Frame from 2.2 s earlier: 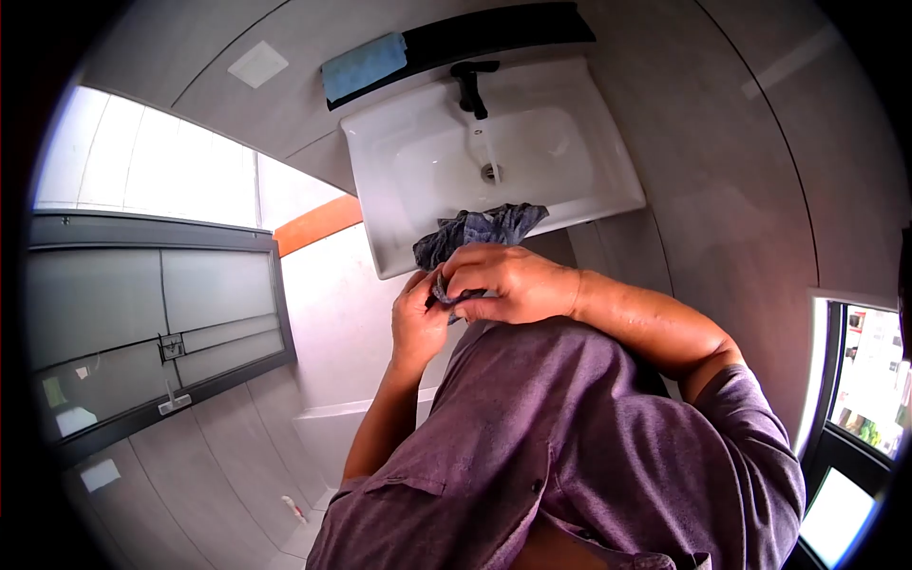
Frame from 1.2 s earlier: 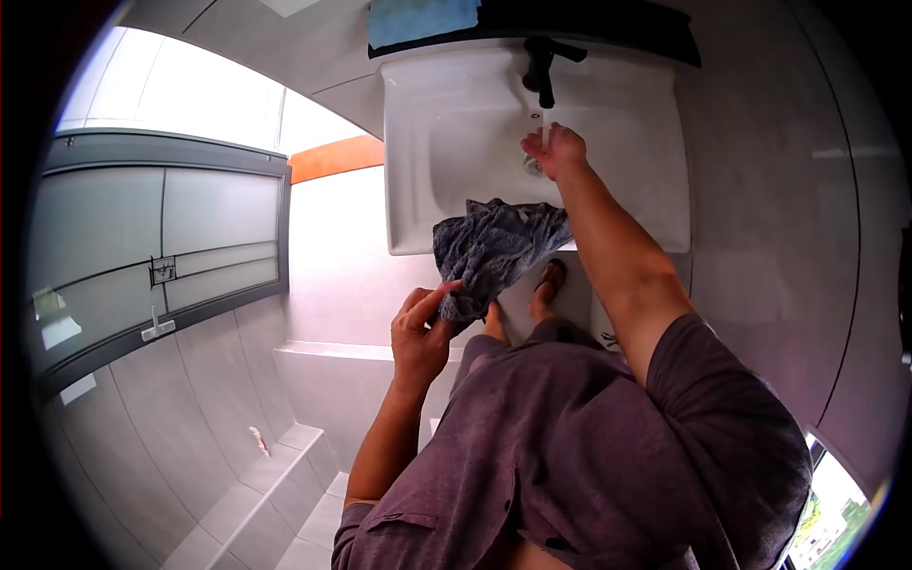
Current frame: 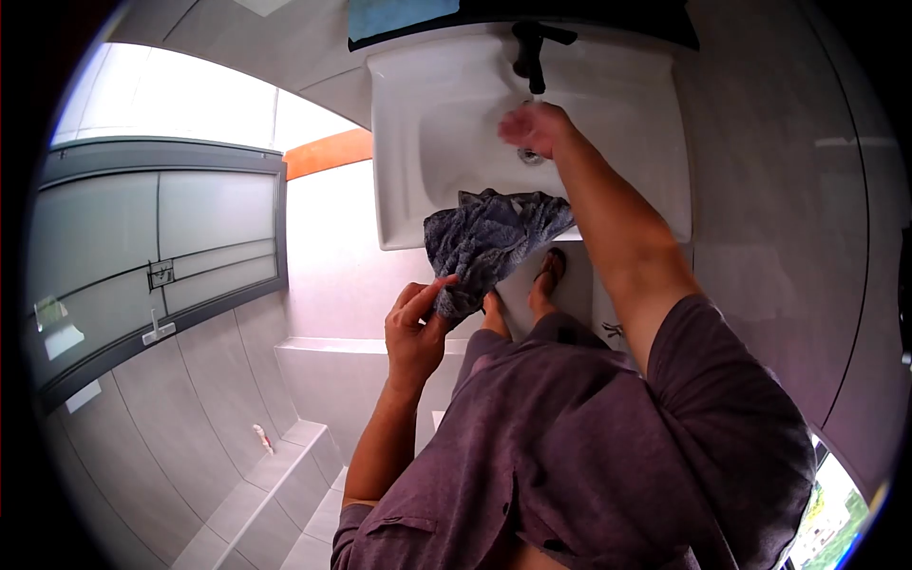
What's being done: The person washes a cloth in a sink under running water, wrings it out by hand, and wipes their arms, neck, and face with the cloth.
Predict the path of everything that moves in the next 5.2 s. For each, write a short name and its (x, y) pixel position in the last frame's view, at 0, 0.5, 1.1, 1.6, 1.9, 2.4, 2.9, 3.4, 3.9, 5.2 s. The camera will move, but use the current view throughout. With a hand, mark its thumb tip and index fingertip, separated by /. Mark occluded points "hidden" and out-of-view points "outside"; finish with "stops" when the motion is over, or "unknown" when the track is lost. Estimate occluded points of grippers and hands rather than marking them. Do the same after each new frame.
dark blue-grey cloth: (487, 241) (490, 240) (493, 241) (508, 229) (527, 153) (536, 150) (506, 156) (549, 142) (553, 147) (563, 156)
left hand: (447, 303)/(450, 277) (446, 301)/(449, 276) (445, 289)/(447, 262) (460, 233)/(466, 203) (518, 163)/(509, 109) (453, 130)/(442, 106) (437, 167)/(428, 151) (543, 121)/(554, 121) (522, 115)/(533, 114) (540, 126)/(549, 129)
right hand: (521, 110)/(512, 117) (534, 121)/(531, 132) (521, 114)/(513, 124) (520, 126)/(524, 127) (521, 175)/(527, 143) (635, 144)/(626, 116) (528, 112)/(537, 116) (543, 136)/(555, 125) (574, 117)/(567, 119) (520, 132)/(527, 133)

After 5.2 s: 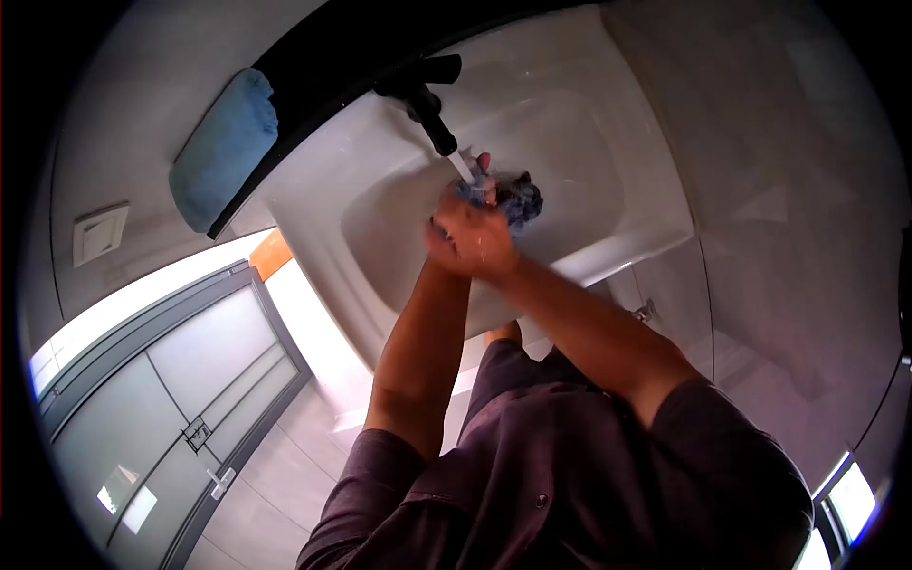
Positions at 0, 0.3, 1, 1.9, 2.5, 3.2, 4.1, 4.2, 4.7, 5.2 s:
dark blue-grey cloth: (507, 199) (484, 231) (477, 198) (447, 208) (470, 213) (452, 216) (434, 213) (443, 209) (461, 197) (472, 217)
left hand: (466, 174)/(479, 164) (488, 218)/(483, 204) (420, 186)/(432, 173) (418, 180)/(459, 167) (419, 186)/(445, 167) (441, 190)/(466, 181) (401, 216)/(418, 185) (410, 218)/(427, 180) (413, 209)/(419, 184) (452, 191)/(468, 177)
right hand: (444, 204)/(454, 196) (490, 202)/(474, 192) (506, 157)/(489, 157) (446, 260)/(430, 223) (470, 226)/(456, 192) (435, 251)/(437, 217) (528, 184)/(526, 164) (514, 160)/(511, 158) (505, 172)/(498, 158) (453, 190)/(460, 171)

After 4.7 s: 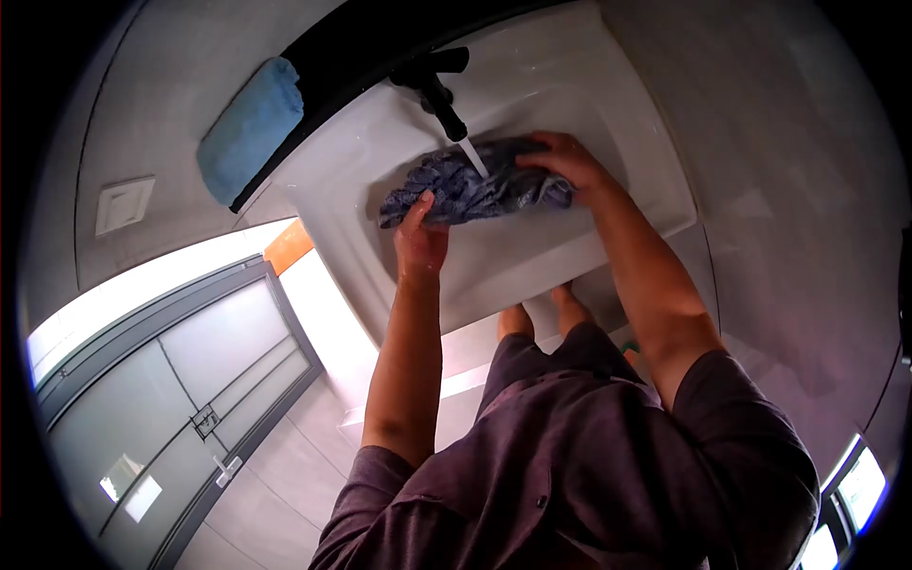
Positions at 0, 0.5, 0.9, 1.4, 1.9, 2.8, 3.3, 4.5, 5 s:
dark blue-grey cloth: (475, 184) (486, 203) (467, 210) (460, 197) (465, 214) (497, 237) (474, 175) (485, 216) (487, 183)
left hand: (429, 193)/(435, 171) (466, 178)/(481, 166) (461, 168)/(473, 165) (466, 208)/(465, 205) (392, 241)/(392, 226) (436, 245)/(456, 226) (365, 227)/(308, 193) (396, 255)/(390, 235) (469, 152)/(475, 143)
right hand: (516, 160)/(510, 148) (467, 177)/(474, 160) (451, 225)/(447, 202) (493, 214)/(488, 185) (578, 193)/(575, 164) (493, 256)/(477, 236) (598, 156)/(602, 129) (579, 168)/(564, 160) (451, 197)/(458, 178)

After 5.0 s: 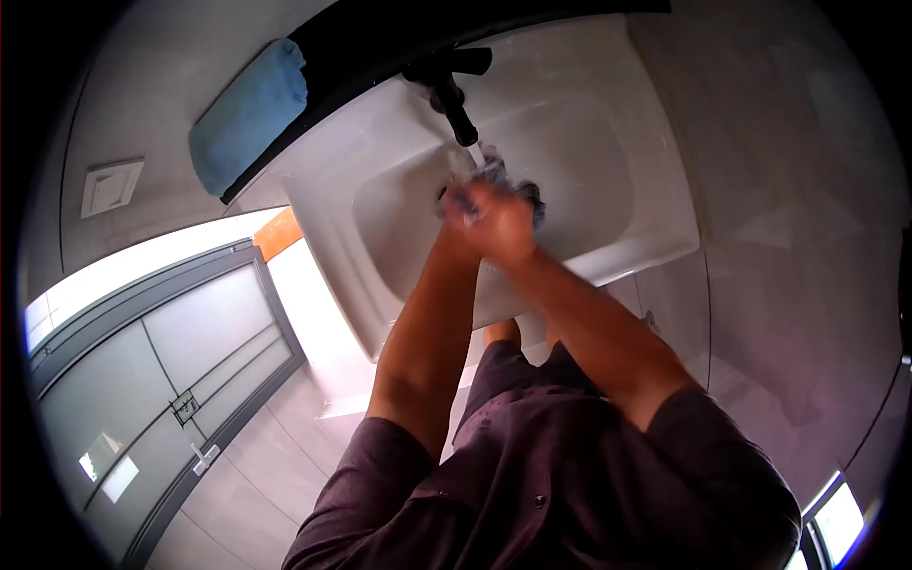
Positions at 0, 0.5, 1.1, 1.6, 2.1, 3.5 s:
dark blue-grey cloth: (493, 192) (507, 197) (470, 219) (487, 191) (487, 187) (490, 203)
left hand: (476, 157)/(483, 148) (451, 169)/(477, 158) (464, 220)/(457, 176) (469, 154)/(492, 146) (426, 181)/(442, 171) (457, 170)/(476, 166)
right hand: (454, 204)/(464, 185) (458, 187)/(464, 178) (533, 155)/(495, 175) (468, 234)/(476, 209) (539, 157)/(520, 150) (479, 207)/(481, 195)

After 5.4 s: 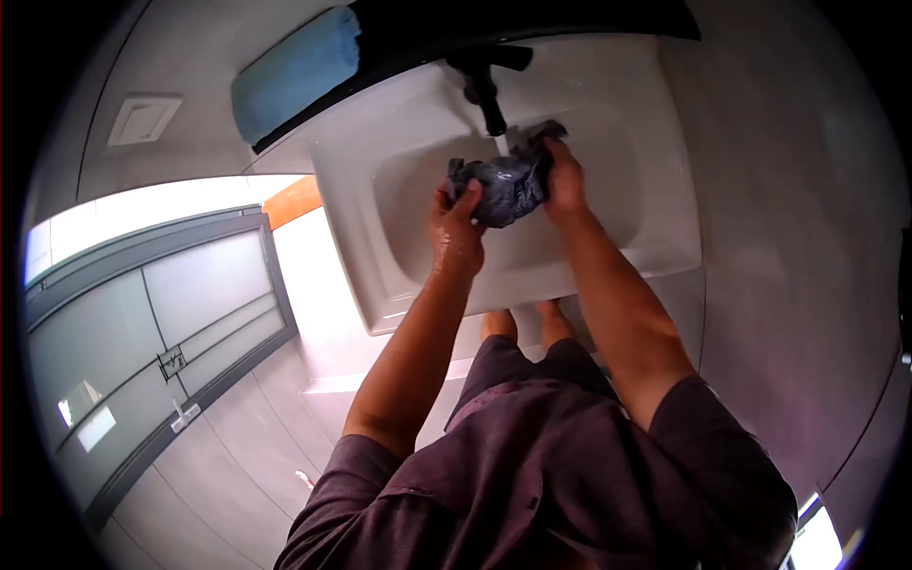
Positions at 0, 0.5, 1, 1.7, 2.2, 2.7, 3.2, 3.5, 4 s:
dark blue-grey cloth: (504, 185) (470, 209) (336, 318) (507, 172) (519, 181) (355, 169) (349, 269) (436, 283) (532, 205)
left hand: (469, 180)/(462, 172) (438, 201)/(452, 189) (280, 319)/(294, 289) (455, 158)/(438, 153) (474, 168)/(468, 160) (316, 145)/(344, 135) (328, 252)/(330, 248) (414, 261)/(419, 267) (496, 176)/(500, 186)
right hand: (542, 143)/(532, 141) (501, 153)/(502, 151) (473, 129)/(454, 126) (545, 135)/(527, 137) (552, 142)/(529, 145) (343, 133)/(349, 135) (331, 248)/(346, 238) (421, 263)/(436, 257) (553, 163)/(541, 172)

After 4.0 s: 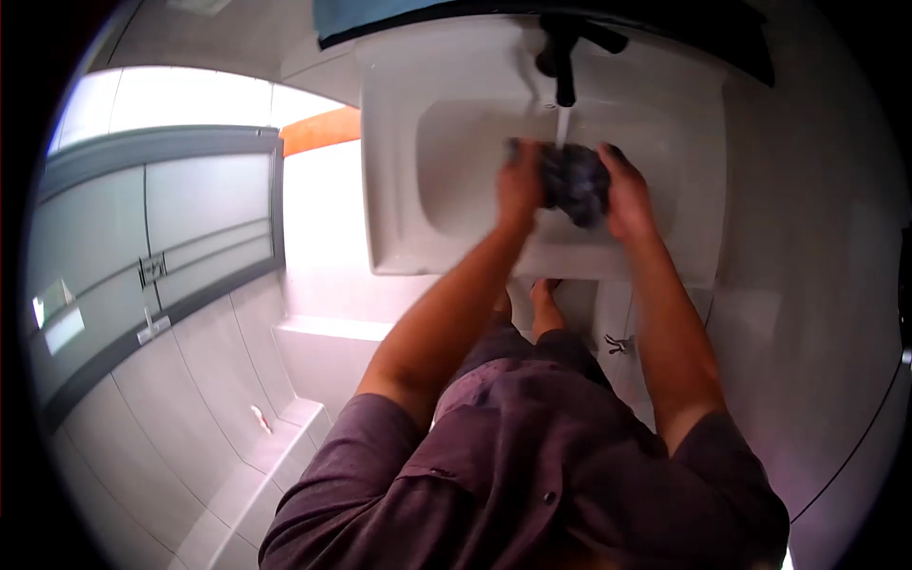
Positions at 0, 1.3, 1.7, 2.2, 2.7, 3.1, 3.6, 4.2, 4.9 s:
dark blue-grey cloth: (571, 181) (550, 160) (541, 159) (644, 100) (711, 214) (554, 166) (620, 171) (506, 222) (579, 162)
left hand: (546, 143)/(543, 156) (544, 134)/(539, 120) (536, 135)/(536, 128) (636, 82)/(636, 78) (724, 178)/(703, 189) (538, 133)/(546, 138) (616, 158)/(621, 150) (499, 216)/(485, 214) (555, 128)/(558, 127)
right hand: (604, 147)/(589, 153) (585, 130)/(569, 130) (555, 133)/(561, 139) (659, 74)/(659, 78) (734, 194)/(735, 199) (592, 138)/(588, 144) (627, 157)/(630, 157) (498, 212)/(506, 206) (608, 127)/(588, 131)

